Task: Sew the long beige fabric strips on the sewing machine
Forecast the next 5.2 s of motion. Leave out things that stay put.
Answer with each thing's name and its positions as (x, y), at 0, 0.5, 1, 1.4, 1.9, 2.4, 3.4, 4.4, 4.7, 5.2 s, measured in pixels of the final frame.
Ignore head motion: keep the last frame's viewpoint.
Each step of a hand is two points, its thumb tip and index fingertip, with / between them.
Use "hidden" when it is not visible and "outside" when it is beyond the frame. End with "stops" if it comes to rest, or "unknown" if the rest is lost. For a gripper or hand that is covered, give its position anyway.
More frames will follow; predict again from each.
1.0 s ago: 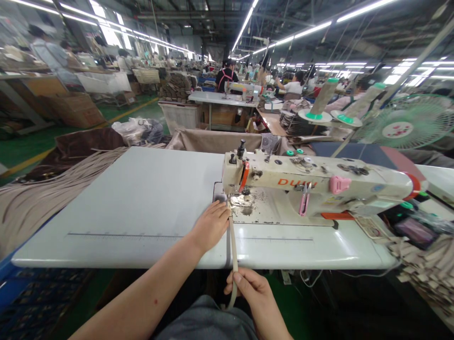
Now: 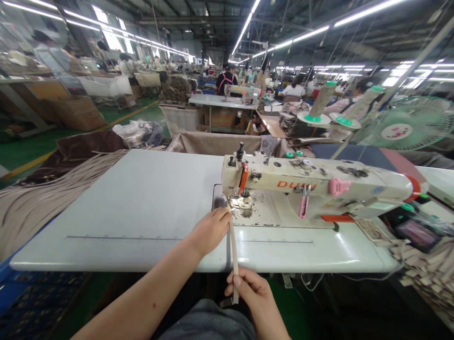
right hand: (234, 274)/(229, 281) (233, 268)/(228, 271) (234, 276)/(229, 287) (236, 276)/(229, 289) (234, 275)/(229, 293) (231, 283)/(232, 301) (235, 272)/(229, 282) (235, 272)/(229, 287) (232, 278)/(230, 296) (231, 267)/(229, 265)

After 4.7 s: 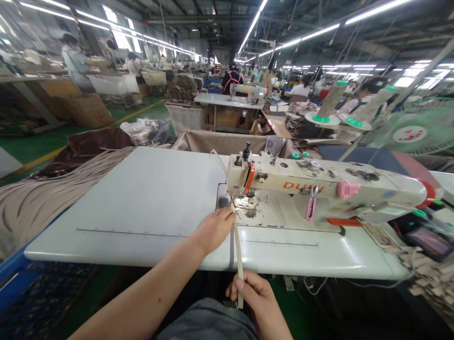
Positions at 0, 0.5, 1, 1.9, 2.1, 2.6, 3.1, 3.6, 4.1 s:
long beige fabric strip: (238, 254) (238, 246) (237, 247) (237, 251) (237, 251) (238, 253) (235, 240) (236, 241) (237, 246)
right hand: (235, 277)/(233, 295) (234, 266)/(232, 264) (236, 266)/(231, 271) (237, 274)/(231, 290) (237, 274)/(230, 289) (232, 279)/(232, 292) (236, 260)/(232, 255) (243, 262)/(240, 253) (239, 262)/(230, 272)

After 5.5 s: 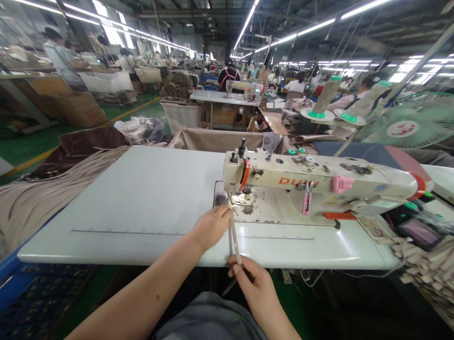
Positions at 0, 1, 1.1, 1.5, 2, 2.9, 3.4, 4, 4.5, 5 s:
right hand: (232, 262)/(229, 266) (236, 266)/(230, 281) (236, 266)/(229, 282) (235, 269)/(229, 285) (234, 275)/(228, 289) (237, 270)/(227, 280) (236, 269)/(230, 284) (234, 269)/(228, 284) (232, 269)/(226, 283) (231, 274)/(231, 287)

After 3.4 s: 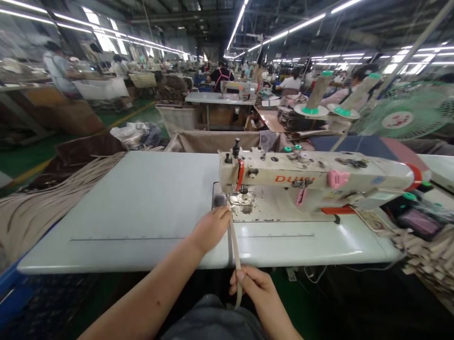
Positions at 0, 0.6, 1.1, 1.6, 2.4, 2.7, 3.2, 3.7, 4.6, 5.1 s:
right hand: (237, 270)/(232, 285) (235, 269)/(230, 285) (233, 270)/(228, 284) (232, 275)/(233, 288) (236, 268)/(231, 276) (236, 267)/(231, 278) (237, 267)/(231, 280) (236, 270)/(231, 280) (230, 272)/(231, 269) (239, 265)/(235, 278)

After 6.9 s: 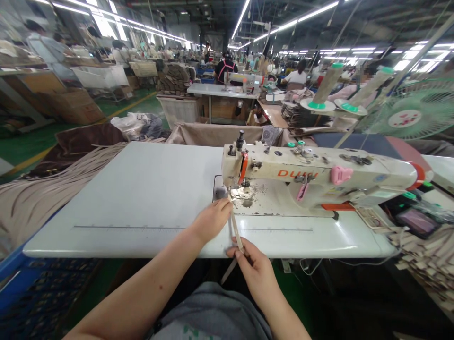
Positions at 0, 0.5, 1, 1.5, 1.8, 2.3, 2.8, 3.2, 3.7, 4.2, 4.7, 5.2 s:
right hand: (233, 248)/(231, 241) (235, 253)/(231, 263) (236, 255)/(231, 268) (236, 256)/(231, 271) (235, 259)/(231, 269) (233, 260)/(228, 262) (235, 258)/(230, 267) (237, 256)/(232, 266) (238, 256)/(232, 266) (236, 254)/(230, 265) (235, 256)/(230, 266) (230, 261)/(232, 272)

